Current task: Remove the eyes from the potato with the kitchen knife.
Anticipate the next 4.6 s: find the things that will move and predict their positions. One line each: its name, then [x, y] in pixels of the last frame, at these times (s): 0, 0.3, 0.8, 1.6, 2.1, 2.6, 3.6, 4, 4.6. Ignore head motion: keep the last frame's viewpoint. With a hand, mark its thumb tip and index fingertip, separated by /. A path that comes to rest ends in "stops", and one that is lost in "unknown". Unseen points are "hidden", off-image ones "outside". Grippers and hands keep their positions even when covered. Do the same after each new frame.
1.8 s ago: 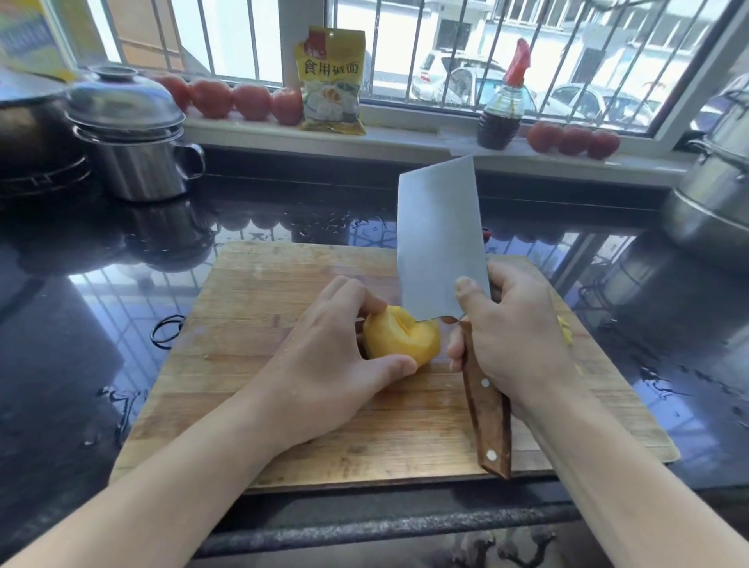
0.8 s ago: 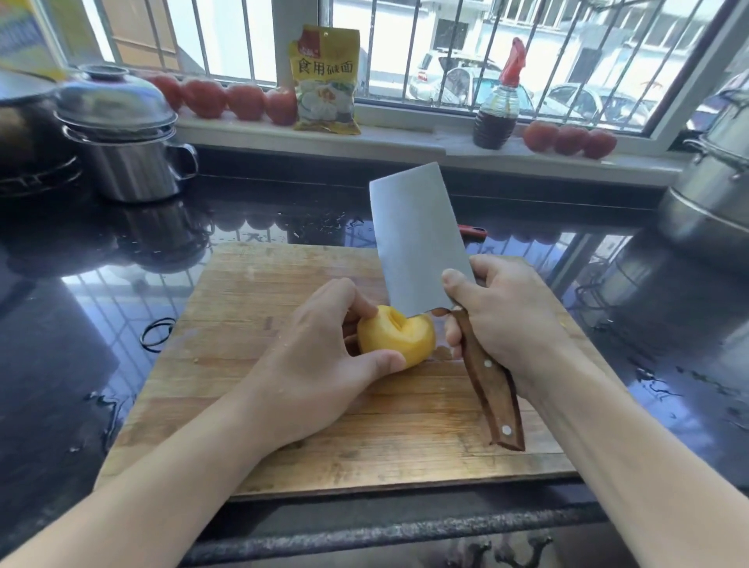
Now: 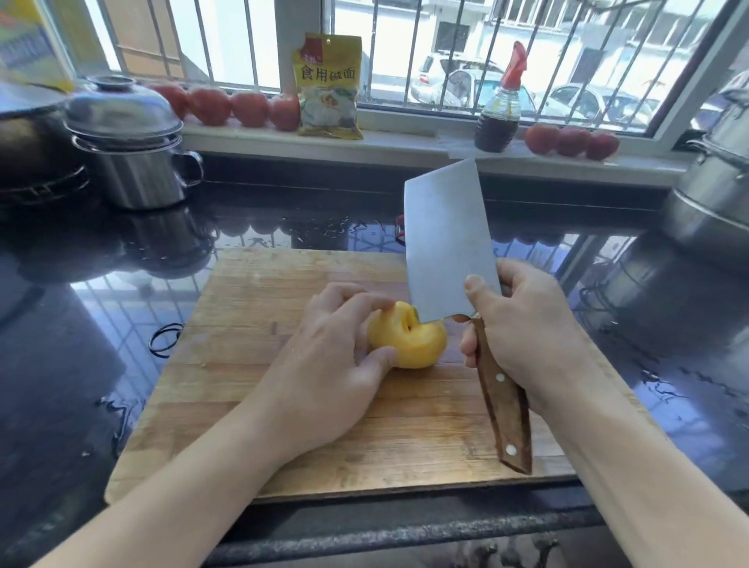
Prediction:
peeled yellow potato: [406, 336] [413, 330] [426, 332] stops
cleaver with wooden handle: [462, 293] [493, 285] [509, 291] [494, 305] [511, 307] [511, 315] [512, 313] [509, 309] [501, 305]
left hand: [390, 348]/[395, 305] [444, 343]/[408, 295] [452, 362]/[425, 288] [451, 363]/[419, 305] [453, 366]/[418, 315] [456, 366]/[414, 321] [456, 364]/[412, 325] [457, 364]/[412, 325] [455, 364]/[417, 320]
right hand: [473, 268]/[460, 270] [504, 263]/[490, 272] [522, 273]/[504, 281] [506, 297]/[491, 311] [529, 301]/[518, 315] [530, 305]/[514, 318] [532, 307]/[515, 320] [526, 302]/[510, 315] [513, 295]/[499, 302]

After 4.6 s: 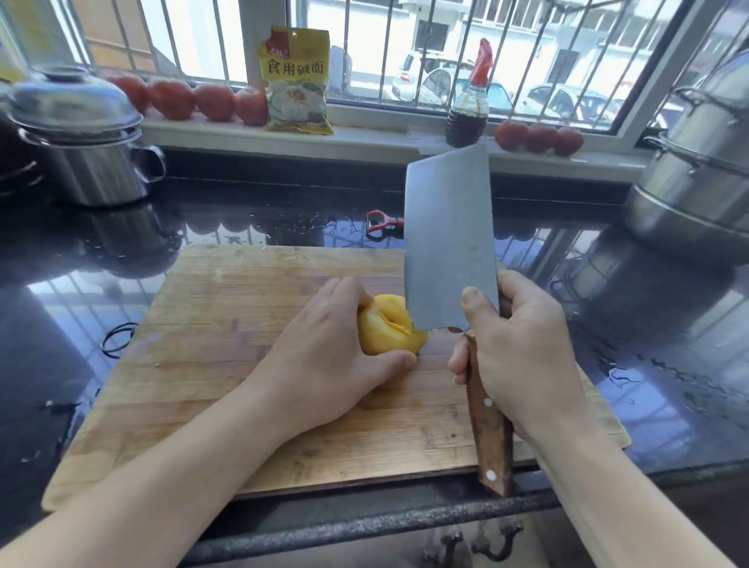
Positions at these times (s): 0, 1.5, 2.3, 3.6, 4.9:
cleaver with wooden handle: [460, 296] [433, 278] [430, 281] [443, 295] [542, 237]
left hand: [415, 356]/[379, 314] [397, 353]/[370, 308] [395, 352]/[371, 308] [403, 350]/[373, 315] [402, 356]/[384, 297]
right hand: [471, 286]/[458, 293] [445, 261]/[433, 263] [439, 267]/[423, 277] [453, 273]/[438, 275] [557, 225]/[548, 245]

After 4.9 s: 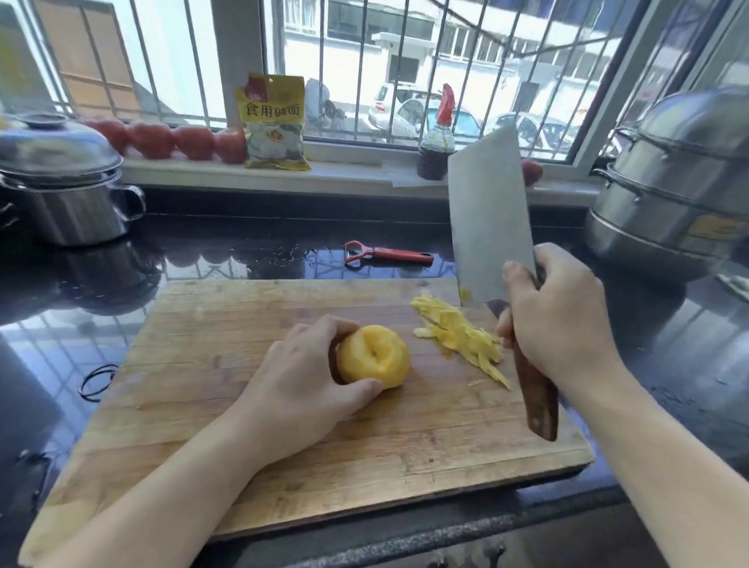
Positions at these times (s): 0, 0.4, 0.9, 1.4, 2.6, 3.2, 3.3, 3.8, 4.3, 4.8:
cleaver with wooden handle: [502, 268] [425, 313] [408, 312] [413, 322] [410, 311] [421, 332] [421, 337] [509, 291] [583, 286] [525, 294]
left hand: [380, 384]/[362, 328] [385, 382]/[360, 340] [383, 378]/[359, 343] [383, 380]/[360, 342] [385, 380]/[358, 342] [382, 380]/[359, 342] [384, 382]/[360, 344] [459, 365]/[475, 276] [473, 340]/[477, 289] [428, 270]/[458, 272]
right hand: [514, 257]/[508, 275] [438, 296]/[430, 312] [420, 302]/[413, 323] [420, 304]/[408, 304] [421, 301]/[415, 318] [431, 310]/[418, 316] [426, 318]/[413, 324] [516, 282]/[502, 284] [595, 280]/[580, 278] [540, 274]/[524, 287]

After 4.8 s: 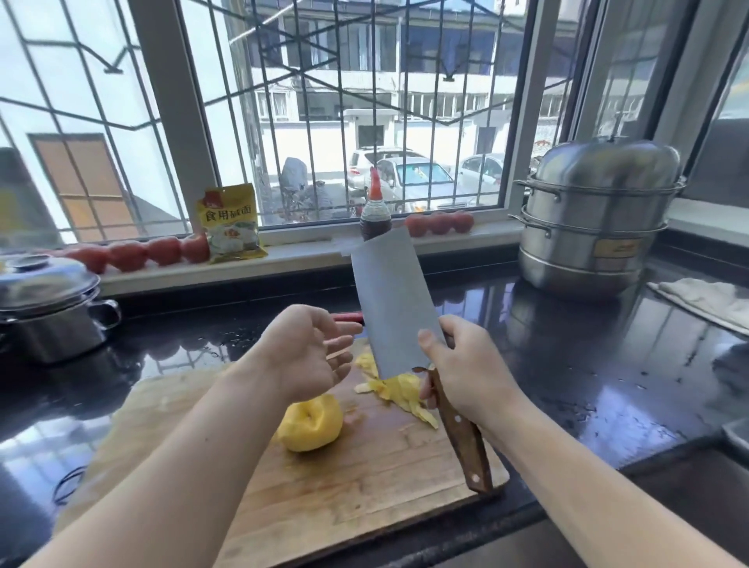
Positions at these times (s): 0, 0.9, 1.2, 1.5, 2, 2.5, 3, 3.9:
peeled yellow potato: [309, 423] [309, 403] [275, 423] [258, 429] [255, 441] [254, 443] stops
cleaver with wooden handle: [417, 345] [433, 372] [406, 371] [354, 382] [312, 393] [304, 405] [320, 410] [313, 416]
left hand: [341, 337]/[370, 333] [314, 430]/[309, 390] [281, 401]/[276, 421] [234, 398]/[251, 396] [269, 472]/[245, 422] [275, 468]/[236, 438] [265, 460]/[256, 428] [275, 465]/[248, 435]
right hand: [425, 327]/[416, 339] [440, 354]/[431, 361] [412, 347]/[403, 357] [360, 358]/[349, 361] [317, 368]/[300, 378] [311, 377]/[296, 389] [327, 386]/[311, 398] [322, 390]/[307, 404]

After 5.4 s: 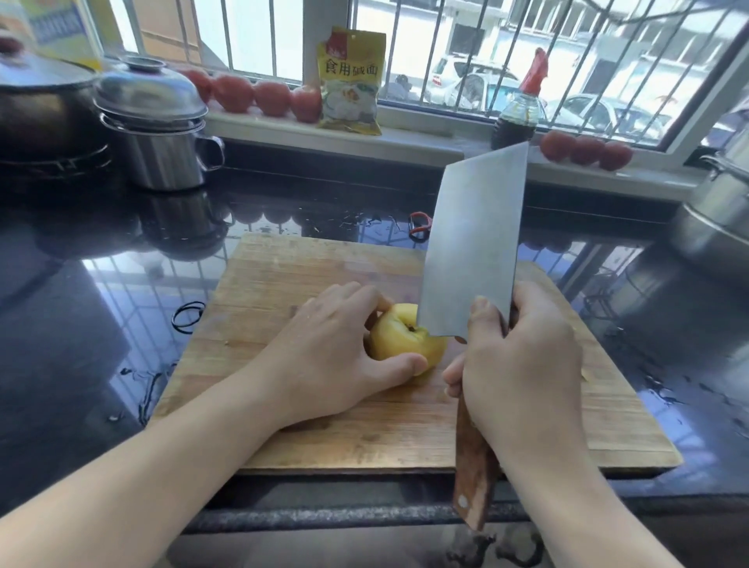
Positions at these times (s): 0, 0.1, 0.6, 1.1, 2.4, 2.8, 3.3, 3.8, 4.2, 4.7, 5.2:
peeled yellow potato: [408, 337] [407, 337] [408, 334] [410, 334] [411, 337] [411, 337] [409, 335] [408, 333] [414, 332] [432, 312] [431, 345]
cleaver with wooden handle: [468, 305] [465, 298] [487, 308] [475, 301] [465, 301] [463, 298] [460, 297] [460, 300] [481, 301] [554, 289] [522, 306]
left hand: [425, 360]/[398, 315] [426, 358]/[397, 318] [421, 354]/[409, 306] [417, 357]/[397, 320] [415, 354]/[394, 322] [412, 356]/[390, 323] [410, 355]/[386, 324] [407, 351]/[387, 321] [405, 347]/[396, 310] [479, 318]/[421, 283] [441, 374]/[413, 289]
right hand: [484, 291]/[473, 305] [478, 291]/[472, 309] [499, 285]/[483, 294] [481, 271]/[468, 282] [467, 282]/[455, 289] [458, 284]/[449, 287] [457, 284]/[450, 291] [456, 285]/[452, 291] [487, 287]/[471, 290] [560, 266]/[544, 272] [527, 283]/[512, 286]

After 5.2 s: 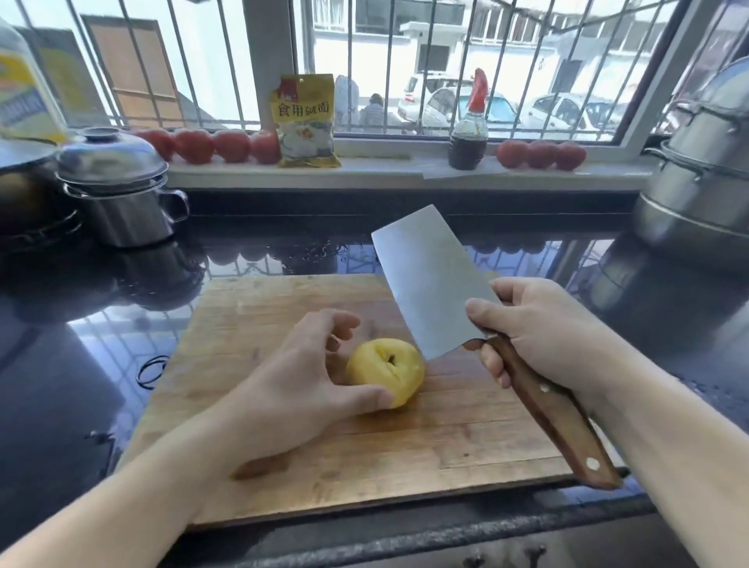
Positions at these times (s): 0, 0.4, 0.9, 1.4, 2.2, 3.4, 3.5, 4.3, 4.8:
cleaver with wooden handle: [468, 323] [456, 336] [455, 343] [456, 343] [450, 343] [438, 332] [439, 335] [432, 325] [434, 329]
left hand: [394, 401]/[365, 319] [390, 402]/[373, 345] [398, 408]/[375, 349] [398, 407]/[375, 348] [393, 403]/[374, 347] [391, 403]/[364, 356] stops
right hand: [469, 300]/[456, 305] [450, 311]/[437, 316] [452, 312]/[440, 319] [453, 318]/[439, 325] [449, 323]/[440, 326] [432, 314]/[429, 320] [433, 322]/[433, 333] [428, 306]/[421, 318] [429, 315]/[427, 329]

